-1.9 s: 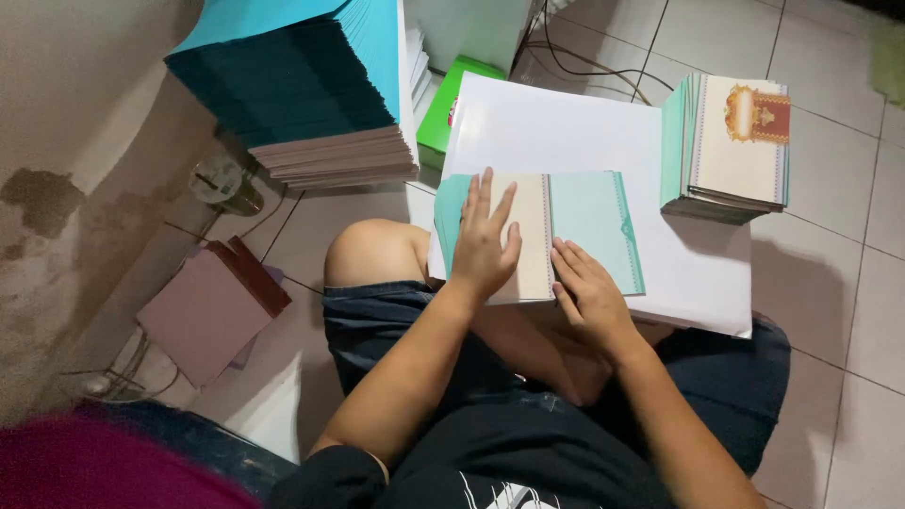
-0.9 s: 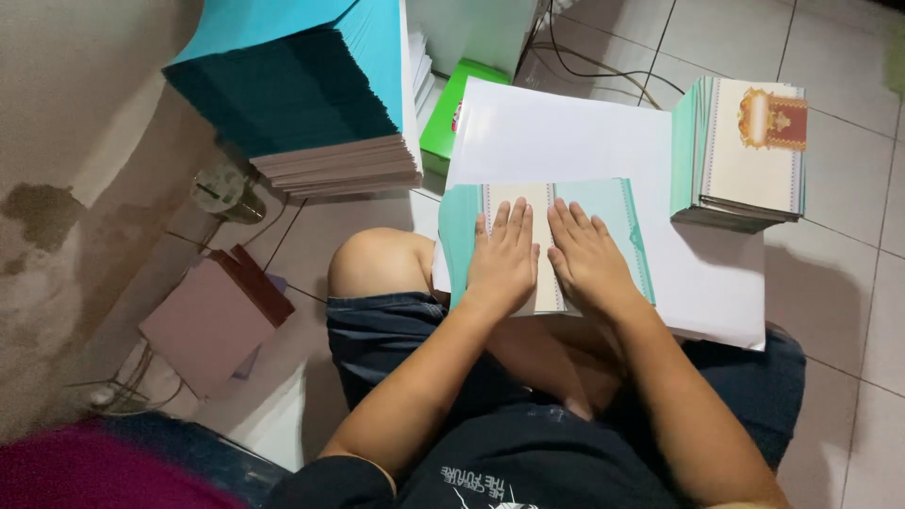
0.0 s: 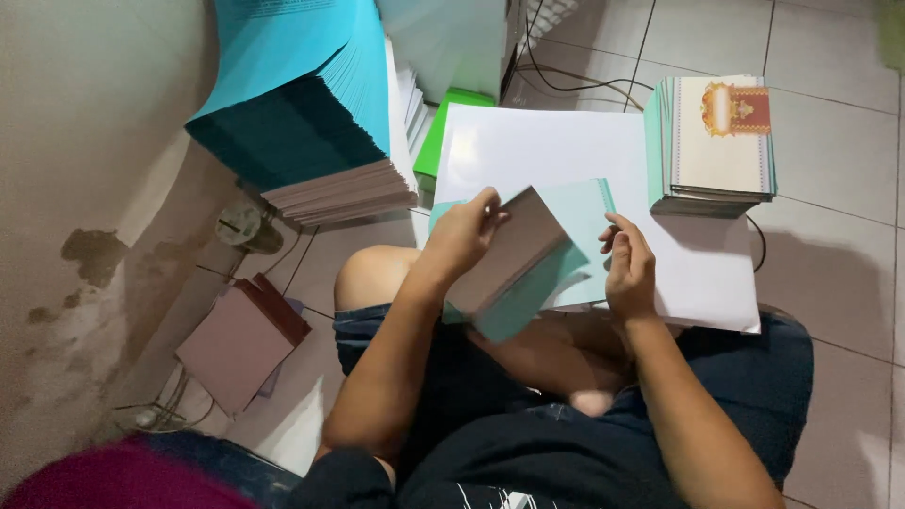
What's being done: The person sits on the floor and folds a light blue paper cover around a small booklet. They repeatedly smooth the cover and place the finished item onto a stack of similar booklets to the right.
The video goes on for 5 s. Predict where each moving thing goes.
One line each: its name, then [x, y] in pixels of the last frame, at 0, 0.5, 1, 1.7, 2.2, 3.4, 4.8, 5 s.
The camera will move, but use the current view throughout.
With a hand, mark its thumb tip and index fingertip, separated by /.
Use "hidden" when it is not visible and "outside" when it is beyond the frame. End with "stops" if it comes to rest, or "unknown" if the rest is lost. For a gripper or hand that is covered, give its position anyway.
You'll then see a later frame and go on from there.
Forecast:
teal and cream folding card: [515, 263] [516, 251] [512, 251] [512, 252] [506, 252] [501, 252] [507, 251] [499, 247]
left hand: [504, 218]/[497, 214] [507, 239]/[502, 208] [525, 254]/[520, 220] [520, 251]/[514, 216] [509, 246]/[503, 210] [518, 243]/[516, 214] [533, 316]/[561, 280] [521, 305]/[547, 283]
right hand: [624, 234]/[605, 217] [554, 265]/[559, 238] [532, 241]/[522, 209] [537, 228]/[518, 197] [525, 296]/[540, 254] [530, 274]/[529, 235] [564, 258]/[558, 224] [572, 258]/[558, 229]

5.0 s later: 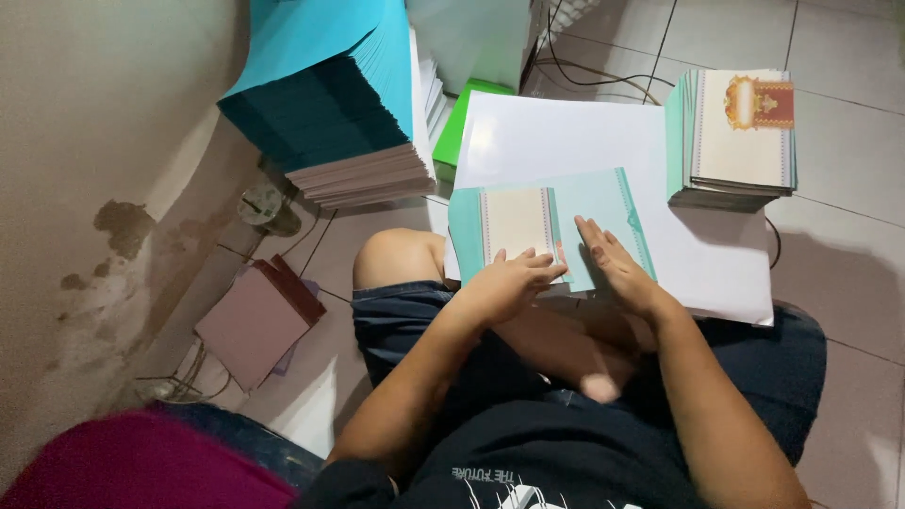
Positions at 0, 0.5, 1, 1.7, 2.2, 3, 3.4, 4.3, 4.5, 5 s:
teal and cream folding card: [520, 233] [613, 231] [747, 124] stops
teal and cream folding card: [587, 209] [587, 209] [587, 209] [552, 231] [524, 227] [507, 233] [508, 232] [497, 262] [543, 259] [546, 237]
left hand: [540, 291]/[566, 270] [580, 231]/[595, 201] [585, 262]/[579, 221] [573, 257]/[565, 225] [517, 213]/[536, 195] [548, 233]/[543, 202] [548, 229]/[543, 202] [547, 290]/[559, 256] [546, 221]/[546, 213] [536, 223]/[534, 185]
right hand: [593, 246]/[579, 218] [664, 227]/[655, 223] [781, 158]/[801, 155] [637, 250]/[648, 233] [561, 276]/[557, 249] [557, 246]/[551, 213] [553, 257]/[553, 220] [646, 237]/[643, 208] [656, 233]/[631, 211] [586, 246]/[592, 224]

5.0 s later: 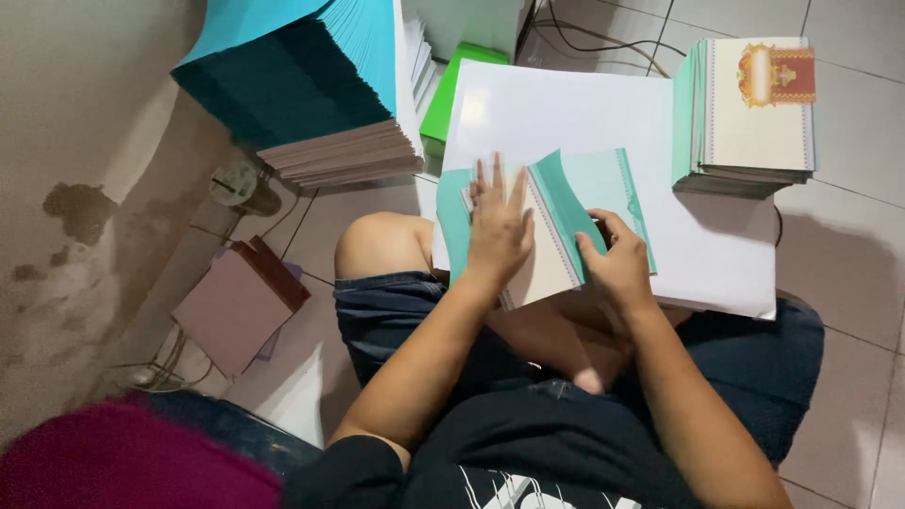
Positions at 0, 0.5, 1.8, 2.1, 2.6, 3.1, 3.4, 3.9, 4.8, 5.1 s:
teal and cream folding card: [536, 233] [518, 236] [531, 236] [517, 241] [528, 240] [521, 241] [529, 239] [521, 228] [754, 99] [752, 104]
left hand: [526, 211]/[524, 170] [540, 219]/[523, 167] [519, 221]/[543, 213] [530, 226]/[547, 200] [533, 220]/[523, 181] [535, 219]/[524, 180] [527, 219]/[524, 181] [532, 277]/[539, 263] [589, 236]/[588, 198] [585, 242]/[568, 205]
right hand: [579, 235]/[586, 210] [570, 253]/[543, 215] [593, 231]/[589, 206] [557, 266]/[575, 202] [538, 218]/[532, 178] [556, 254]/[547, 215] [536, 222]/[530, 183] [571, 236]/[545, 210] [781, 137]/[800, 128] [794, 141]/[830, 117]

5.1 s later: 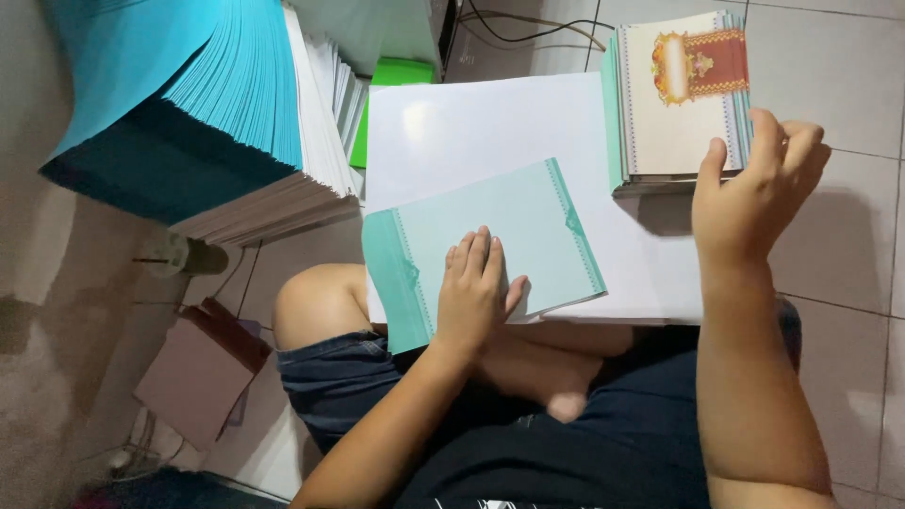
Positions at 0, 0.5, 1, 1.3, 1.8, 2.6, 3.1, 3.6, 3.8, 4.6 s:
teal and cream folding card: [485, 250] [485, 250] [458, 281] [428, 298] [388, 328] [419, 293] [421, 289] [433, 290] [428, 291] [442, 297]
left hand: [522, 276]/[497, 241] [508, 342]/[499, 267] [516, 329]/[520, 272] [519, 306]/[511, 269] [469, 276]/[497, 276] [479, 268]/[468, 227] [469, 258]/[463, 218] [476, 261]/[465, 221] [488, 263]/[485, 224] [406, 236]/[405, 227]
right hand: [722, 146]/[754, 119] [565, 274]/[597, 248] [592, 274]/[603, 245] [554, 288]/[558, 251] [507, 387]/[546, 302] [499, 299]/[501, 253] [490, 264]/[489, 219] [484, 239]/[480, 197] [525, 240]/[520, 201] [515, 271]/[516, 231]

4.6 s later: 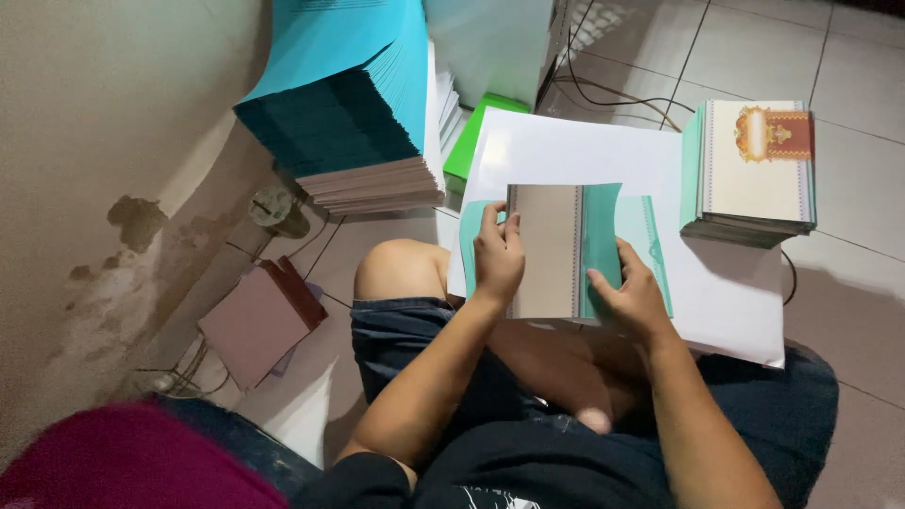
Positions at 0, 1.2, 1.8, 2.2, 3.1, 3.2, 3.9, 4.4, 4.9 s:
teal and cream folding card: [557, 252] [541, 262] [540, 264] [544, 262] [538, 265] [538, 265] [537, 262] [536, 262] [544, 262]
left hand: [512, 216]/[511, 210] [553, 258]/[554, 222] [548, 255]/[552, 219] [540, 260]/[558, 227] [555, 261]/[560, 222] [551, 257]/[543, 221] [549, 247]/[541, 213] stops
right hand: [596, 267]/[601, 236] [587, 306]/[572, 264] [581, 313]/[572, 272] [595, 294]/[609, 246] [574, 299]/[577, 257] [584, 303]/[574, 267] [569, 296]/[572, 259] [561, 272]/[567, 235] [554, 245]/[559, 210]

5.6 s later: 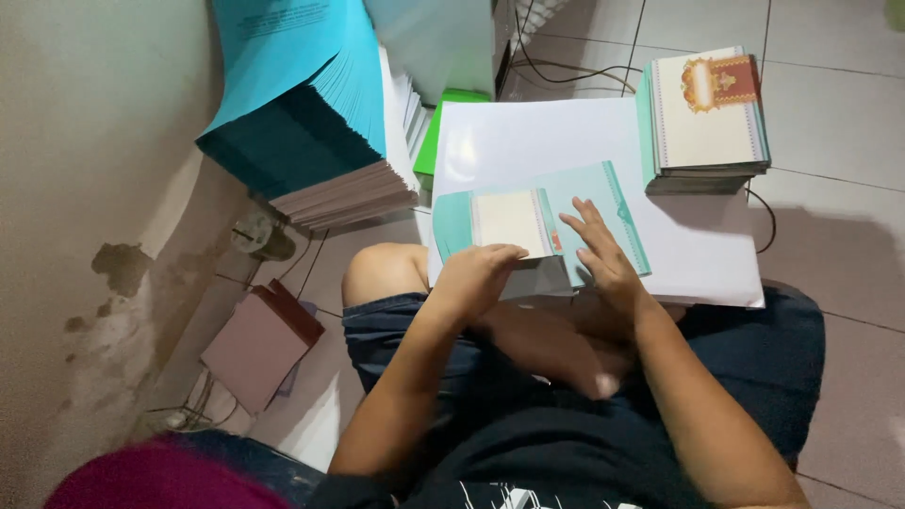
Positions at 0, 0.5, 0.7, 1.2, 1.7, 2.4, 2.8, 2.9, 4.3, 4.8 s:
teal and cream folding card: [513, 226] [725, 79] [709, 113] stops
teal and cream folding card: [578, 205] [578, 205] [578, 205] [578, 205] [533, 233] [487, 234] [493, 239] [496, 238] [512, 249] [510, 227]
left hand: [513, 262]/[525, 259] [569, 208]/[578, 190] [565, 247]/[570, 226] [569, 260]/[559, 232] [560, 257]/[554, 238] [518, 240]/[523, 205] [523, 235]/[518, 204] [524, 234]/[519, 204] [519, 214]/[506, 217] [474, 222]/[454, 200]
right hand: [579, 249]/[561, 216] [746, 111]/[768, 106] [731, 139]/[756, 122] [632, 244]/[659, 225] [616, 242]/[621, 233] [538, 268]/[536, 230] [546, 268]/[547, 230] [542, 253]/[543, 215] [615, 225]/[594, 208] [568, 256]/[583, 207]

